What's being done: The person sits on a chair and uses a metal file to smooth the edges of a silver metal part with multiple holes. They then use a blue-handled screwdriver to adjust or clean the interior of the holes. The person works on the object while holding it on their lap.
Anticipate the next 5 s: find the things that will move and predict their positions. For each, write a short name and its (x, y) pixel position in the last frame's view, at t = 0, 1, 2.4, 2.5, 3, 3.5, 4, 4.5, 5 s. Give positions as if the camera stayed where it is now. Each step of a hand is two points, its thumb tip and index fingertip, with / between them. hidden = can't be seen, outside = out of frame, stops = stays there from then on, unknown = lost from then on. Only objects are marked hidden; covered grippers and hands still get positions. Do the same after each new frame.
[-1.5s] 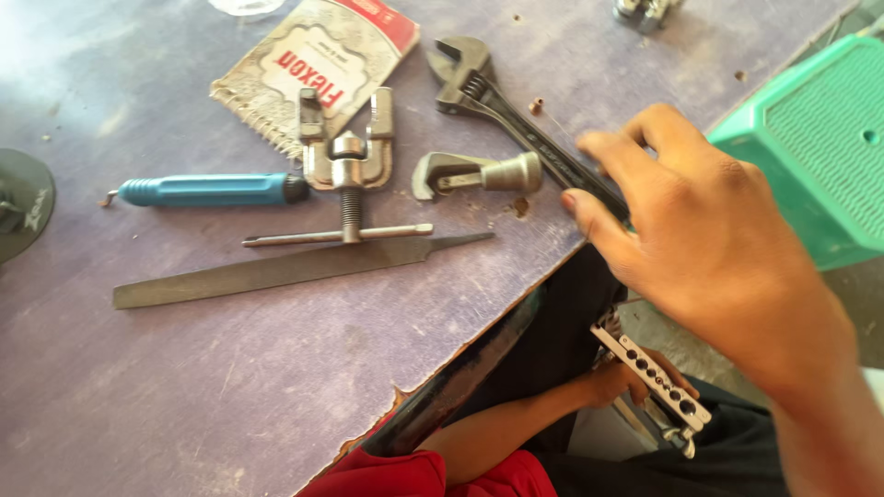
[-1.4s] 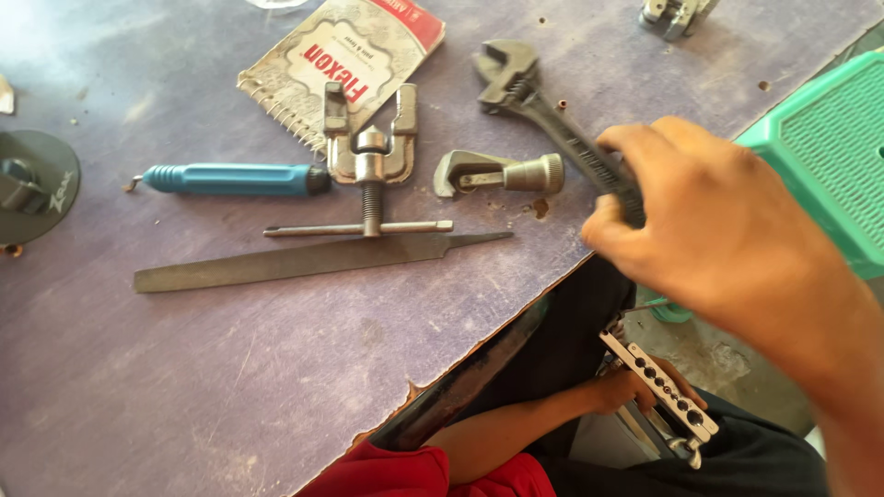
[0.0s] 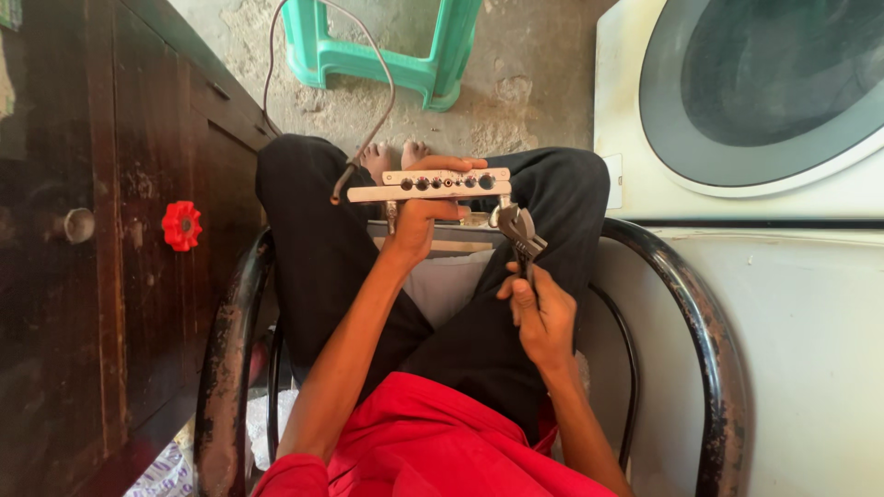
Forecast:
silver flaring block with holes: (431, 185) (418, 184) (449, 201) (455, 200) (443, 200) (444, 200) (453, 193) (446, 207) (461, 217)
adjustable wrench: (524, 253) (496, 217) (456, 247) (453, 239) (423, 246) (436, 265) (400, 287) (372, 316) (402, 208)
left hand: (458, 217)/(466, 171) (452, 216)/(431, 186) (484, 226)/(470, 165) (488, 220)/(481, 182) (492, 215)/(488, 188) (483, 206)/(477, 180) (495, 227)/(491, 202) (467, 217)/(482, 200) (500, 222)/(495, 211)
right hand: (518, 279)/(509, 265) (479, 221)/(462, 237) (504, 260)/(496, 233) (510, 244)/(496, 223) (493, 244)/(492, 245) (443, 283)/(446, 269) (365, 306)/(354, 303) (400, 329)/(386, 293) (420, 191)/(408, 178)

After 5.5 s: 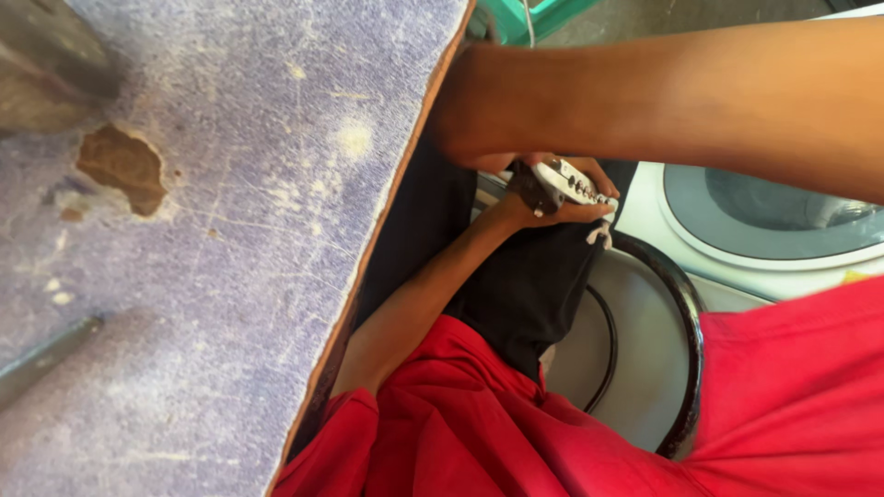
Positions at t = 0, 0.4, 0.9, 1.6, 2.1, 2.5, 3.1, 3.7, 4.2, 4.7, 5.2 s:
silver flaring block with holes: (570, 184) (571, 190) (560, 159) (559, 163) (566, 149) (554, 176) (561, 184) (531, 167) (507, 155) (547, 173) (555, 167)
adjustable wrench: (529, 186) (528, 193) (600, 202) (589, 201) (598, 196) (589, 215) (557, 193) (539, 201) (527, 207) (597, 221) (593, 218)
left hand: (609, 211)/(608, 198) (603, 209)/(596, 199) (592, 205)/(593, 180) (587, 219)/(602, 190) (582, 210)/(597, 184) (571, 220)/(582, 196) (584, 222)/(592, 201) (548, 218)/(544, 201) (575, 224)/(568, 204) (576, 217)/(580, 194) (576, 204)/(588, 186)
right hand: (493, 186)/(484, 169) (542, 175)/(537, 156) (601, 209)/(609, 190) (586, 214)/(606, 195) (583, 209)/(605, 196) (598, 230)/(600, 211) (620, 184)/(591, 171) (463, 212)/(457, 211) (570, 193)/(558, 178) (596, 222)/(598, 199) (611, 218)/(603, 200)

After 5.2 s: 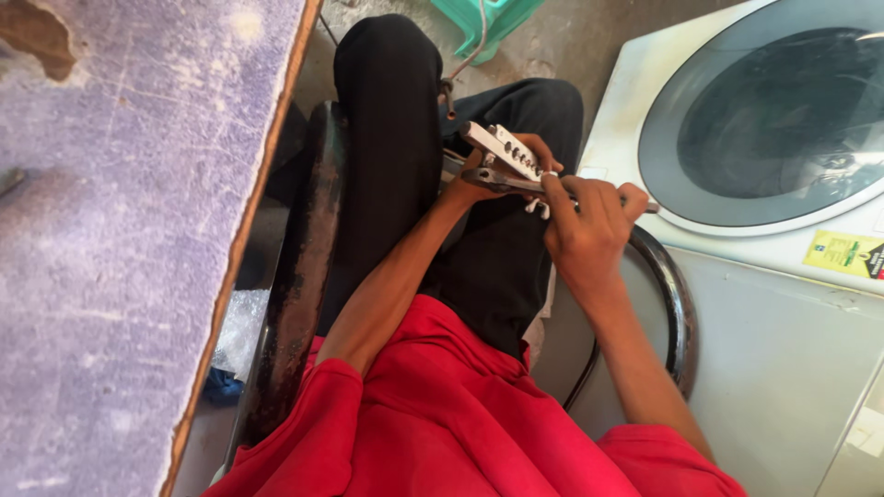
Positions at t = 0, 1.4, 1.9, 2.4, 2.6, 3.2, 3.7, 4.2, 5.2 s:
silver flaring block with holes: (510, 152) (480, 170) (484, 162) (473, 170) (468, 173) (466, 174) (474, 163) (484, 161) (491, 161)
adjustable wrench: (539, 189) (455, 262) hidden hidden hidden hidden hidden hidden hidden
flat metal file: outside outside outside outside outside (300, 147) (523, 142) (549, 191) (504, 171)
left hand: (534, 186)/(544, 167) (532, 201)/(532, 180) (510, 213)/(509, 194) (515, 209)/(515, 192) (516, 215)/(516, 198) (510, 209)/(510, 196) (518, 190)/(521, 171) (526, 186)/(531, 158) (531, 190)/(532, 161)
right hand: (562, 191)/(550, 173) (481, 282)/(496, 240) unknown

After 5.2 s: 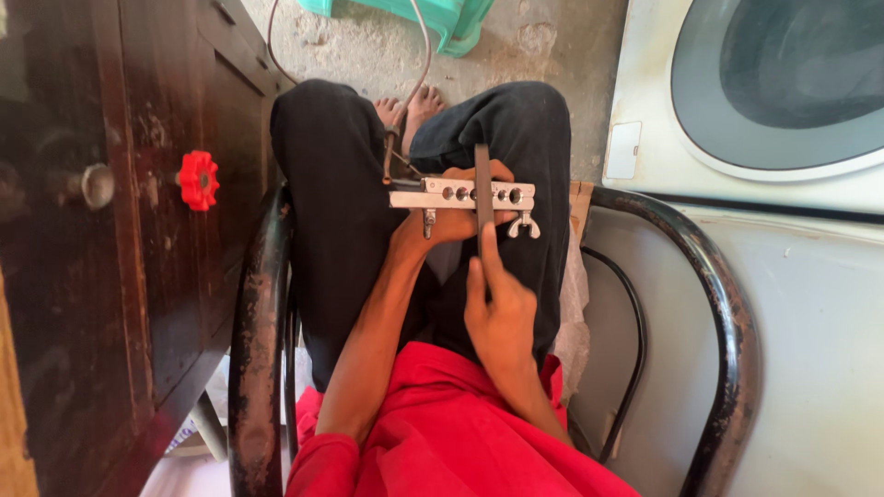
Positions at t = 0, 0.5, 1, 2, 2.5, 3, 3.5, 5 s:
silver flaring block with holes: (466, 196) (460, 206) (459, 203) (455, 186) (456, 198) (454, 203) (445, 203) (450, 216)
flat metal file: (483, 200) (475, 185) (482, 176) (471, 197) (472, 181) (476, 253) (541, 170) (482, 222)
left hand: (513, 217)/(507, 187) (510, 211)/(504, 191) (511, 211)/(503, 189) (509, 198)/(497, 180) (509, 200)/(496, 181) (501, 192)/(489, 178) (506, 202)/(489, 190) (495, 205)/(488, 193)
right hand: (474, 263)/(489, 225) (467, 254)/(479, 214) (472, 245)/(487, 207) (465, 262)/(479, 224) (466, 256)/(479, 216) (468, 288)/(481, 249) (536, 231)/(540, 193) (495, 278)/(504, 239)

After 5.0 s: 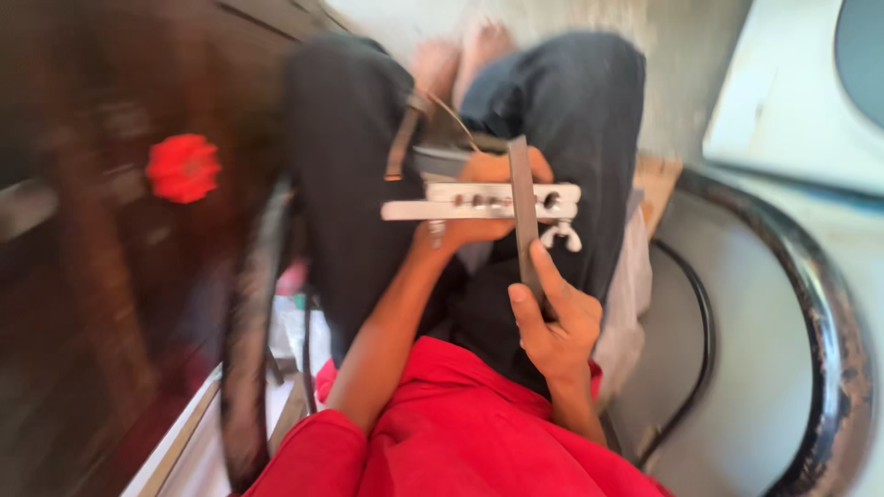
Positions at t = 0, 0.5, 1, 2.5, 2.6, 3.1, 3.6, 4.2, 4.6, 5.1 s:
silver flaring block with holes: (486, 203) (498, 196) (518, 198) (488, 201) (494, 202) (509, 200) (512, 198) (505, 196) stops
flat metal file: (525, 214) (383, 365) outside hidden hidden hidden hidden hidden hidden hidden
blue-handled deburring tool: hidden outside outside (577, 269) (583, 277) (629, 203) (588, 207) (573, 209) stops
left hand: (543, 202)/(538, 186) (542, 245)/(534, 227) (552, 238)/(544, 216) (557, 235)/(549, 199) (563, 239)/(553, 202) (571, 244)/(562, 208) (565, 256)/(546, 218) (558, 253)/(537, 215) (557, 254)/(548, 221) (561, 246)/(542, 210)
right hand: (518, 286)/(540, 246) (387, 484)/(414, 390) unknown

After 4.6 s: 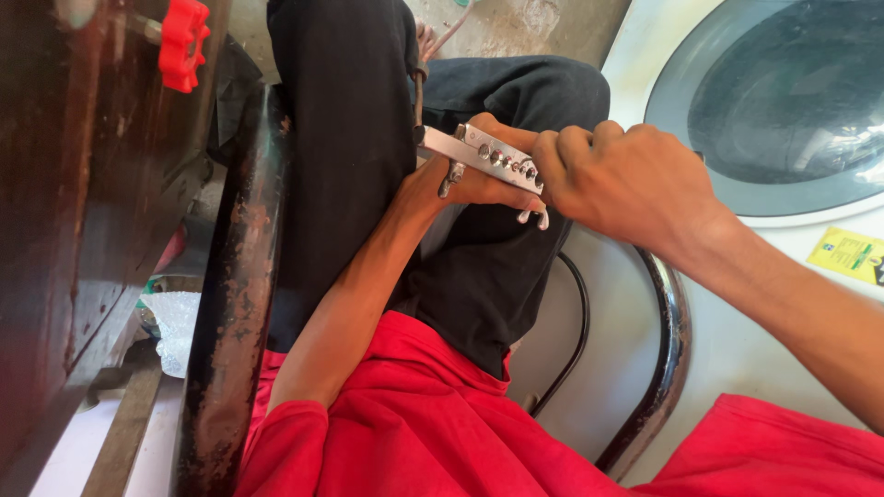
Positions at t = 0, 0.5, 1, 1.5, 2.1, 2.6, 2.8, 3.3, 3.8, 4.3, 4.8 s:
silver flaring block with holes: (486, 156) (484, 157) (488, 158) (488, 152) (489, 166) (493, 145) (499, 147) (496, 156) (498, 140) (493, 153) (492, 139)
blue-handled deburring tool: (539, 177) (542, 175) (545, 173) hidden hidden (540, 141) (550, 145) (559, 138) (569, 132) hidden hidden
left hand: (538, 206)/(528, 177) (538, 202)/(519, 171) (536, 206)/(521, 176) (538, 200)/(535, 173) (540, 209)/(516, 170) (552, 188)/(540, 169) (552, 190)/(534, 168) (548, 192)/(520, 166) (551, 188)/(535, 164) (544, 190)/(522, 162) (551, 184)/(534, 160)
right hand: (571, 163)/(586, 159) (545, 197)/(576, 175) (548, 205)/(578, 168) (554, 176)/(559, 140) (549, 207)/(570, 176) (543, 169)/(567, 146) (547, 166)/(564, 148) (542, 200)/(567, 168) (564, 172)/(563, 130) (547, 199)/(566, 164) (555, 158)/(561, 134)

